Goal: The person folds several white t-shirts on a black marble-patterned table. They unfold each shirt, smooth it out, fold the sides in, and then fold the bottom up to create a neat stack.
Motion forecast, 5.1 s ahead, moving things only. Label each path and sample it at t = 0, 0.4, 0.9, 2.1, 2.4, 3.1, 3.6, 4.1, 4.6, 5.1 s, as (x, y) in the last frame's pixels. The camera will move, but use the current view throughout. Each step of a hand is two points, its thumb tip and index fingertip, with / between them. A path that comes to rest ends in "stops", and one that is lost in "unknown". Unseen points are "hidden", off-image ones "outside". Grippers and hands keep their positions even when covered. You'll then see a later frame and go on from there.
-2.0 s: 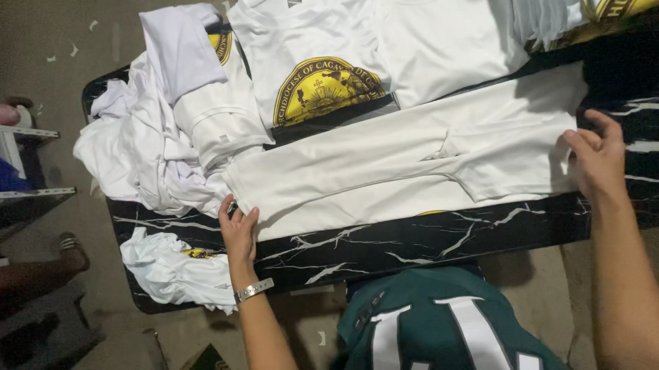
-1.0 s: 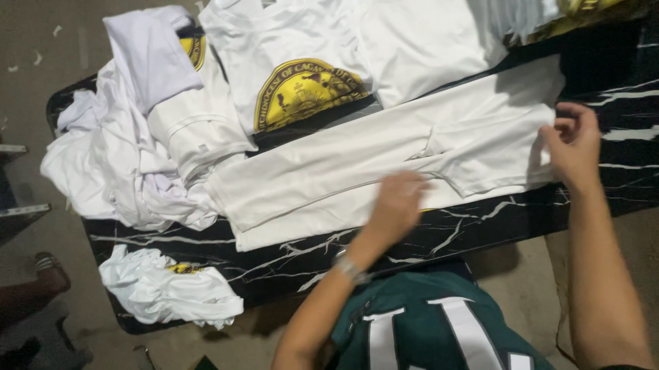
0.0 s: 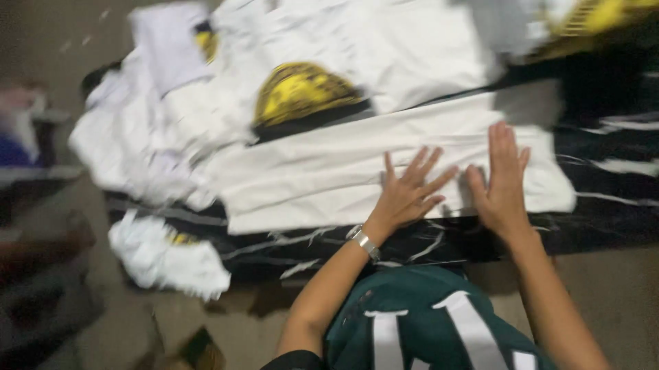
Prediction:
white t-shirt with yellow seal: (386, 170) (398, 171) (388, 173) (385, 178) (382, 173) (387, 172) (386, 174) (374, 175) (379, 179) (434, 169)
left hand: (445, 200)/(456, 172) (265, 232)/(249, 219) (250, 233)/(239, 226) (244, 220)/(242, 208) (233, 219)/(234, 210) (246, 202)/(237, 200) (234, 178)/(223, 183) (220, 179)/(212, 177) (256, 162)/(248, 154) (360, 153)/(355, 147)
right hand: (469, 169)/(494, 127) (389, 227)/(386, 194) (323, 213)/(313, 185) (273, 215)/(253, 203) (285, 219)/(262, 202) (278, 238)/(267, 210) (257, 255)/(245, 244) (245, 270)/(240, 263) (286, 274)/(275, 262) (374, 251)/(371, 238)

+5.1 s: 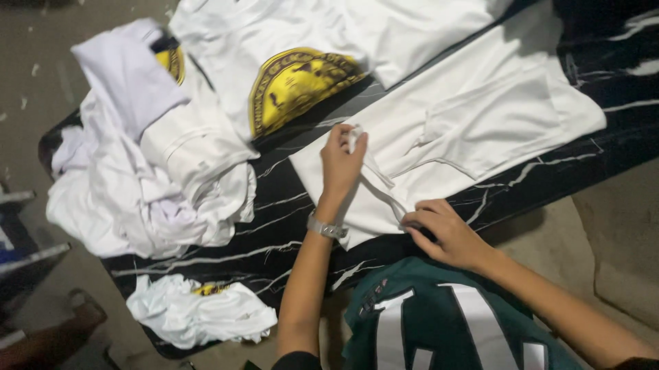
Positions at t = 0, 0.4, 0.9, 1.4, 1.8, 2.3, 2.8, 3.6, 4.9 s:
white t-shirt with yellow seal: (443, 134) (453, 135) (447, 134) (435, 129) (434, 127) (437, 135) (433, 134) (447, 133) (535, 92)
left hand: (367, 136)/(358, 132) (368, 146)/(357, 136) (317, 130)/(317, 126) (395, 143)/(394, 134) (386, 163)/(385, 156) (343, 153)/(343, 149) (319, 160)/(318, 156) (304, 160)/(297, 157) (553, 1)/(547, 0)
right hand: (412, 234)/(405, 221) (417, 229)/(412, 220) (422, 211)/(424, 190) (356, 244)/(349, 242) (362, 253)/(351, 251) (348, 243)/(342, 237) (339, 245)/(336, 249) (345, 251)/(336, 244) (614, 118)/(618, 102)

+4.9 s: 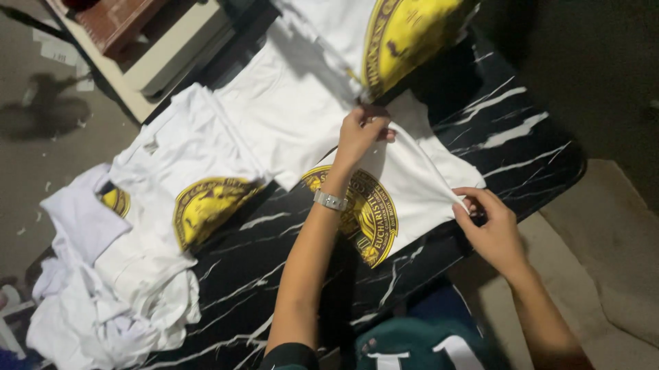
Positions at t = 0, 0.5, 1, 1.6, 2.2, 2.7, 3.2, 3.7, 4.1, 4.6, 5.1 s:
white t-shirt with yellow seal: (391, 190) (409, 164) (410, 166) (407, 182) (397, 187) (385, 192) (391, 207) (431, 201) (391, 190) (289, 252) (213, 294)
left hand: (385, 115)/(384, 112) (413, 110)/(418, 100) (418, 107)/(419, 90) (422, 149)/(428, 120) (361, 220)/(329, 216) (367, 212)/(353, 204) (396, 208)/(374, 193) (464, 254)/(464, 228) (302, 262)/(296, 242) (224, 296)/(258, 259) (171, 311)/(197, 291)
right hand: (455, 207)/(456, 191) (472, 184)/(475, 176) (476, 181)/(484, 168) (416, 202)/(421, 168) (410, 207)/(414, 167) (420, 178)/(424, 162) (438, 163)/(425, 165) (433, 226)/(434, 208) (411, 224)/(406, 206) (361, 236)/(348, 225) (284, 223)/(268, 224)

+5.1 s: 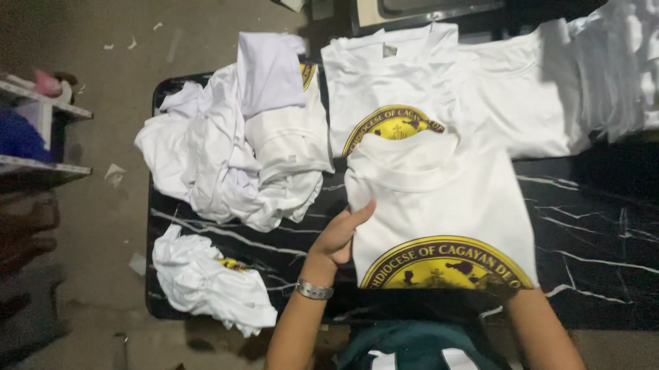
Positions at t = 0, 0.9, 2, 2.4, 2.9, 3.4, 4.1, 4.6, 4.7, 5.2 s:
white t-shirt with yellow seal: (438, 216) (363, 109) (388, 98) stops
pale lavender t-shirt with school logo: (271, 72) (271, 72) (257, 94) (248, 125) (307, 186) (524, 270) (480, 236) (430, 241) (430, 226) (448, 218)
left hand: (371, 204)/(389, 203) (317, 111)/(314, 112) (268, 130)/(262, 119) (259, 192)/(269, 190) (313, 272)/(305, 261) (386, 197)/(385, 173) (358, 235)/(399, 247) (275, 224)/(322, 205) (295, 219)/(332, 207) (337, 239)/(336, 228)
right hand: (508, 198)/(465, 188) (396, 96)/(389, 89) (382, 207)/(383, 170) (364, 217)/(361, 184) (365, 264)/(350, 218) outside (481, 300)/(466, 253) (564, 195)/(561, 198) (574, 192)/(569, 192) (608, 200)/(602, 179)

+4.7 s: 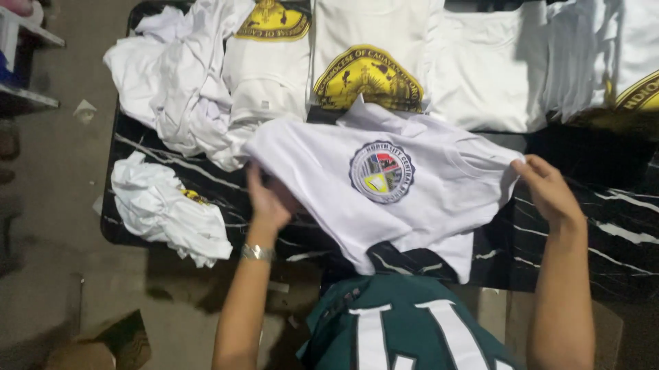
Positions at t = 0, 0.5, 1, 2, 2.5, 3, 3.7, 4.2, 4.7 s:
pale lavender t-shirt with school logo: (383, 185) (400, 178) (405, 160) (427, 129) (442, 233) (429, 236) (403, 203) (405, 200) (405, 211)
left hand: (253, 160)/(293, 157) (293, 185)/(294, 177) (264, 165)/(259, 164) (225, 113)/(179, 94) (137, 251)/(53, 238) (240, 191)/(218, 168) (305, 194)/(303, 181) (295, 191)/(295, 184) (296, 194)/(297, 187)
right hand: (513, 167)/(510, 168) (539, 174)/(538, 157) (547, 145)/(562, 124) (652, 124)/outside unknown

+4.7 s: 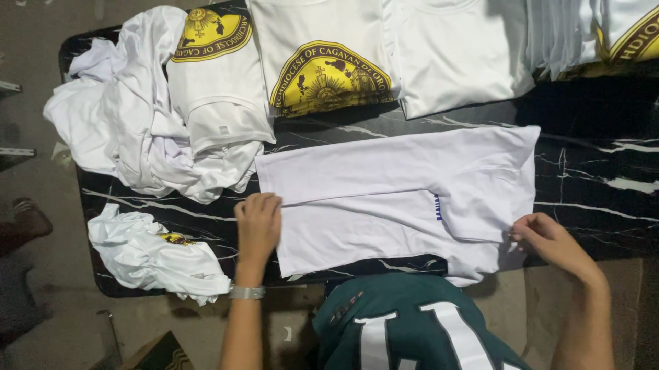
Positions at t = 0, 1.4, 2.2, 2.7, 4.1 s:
left hand: (281, 209)/(281, 201) (333, 177)/(317, 153) (457, 240)/(463, 225) (465, 188)/(460, 187) (451, 181)/(462, 156)
right hand: (517, 229)/(518, 229) (500, 137)/(530, 114) (492, 244)/(520, 226) (529, 209)/(532, 192) (501, 146)/(516, 119)

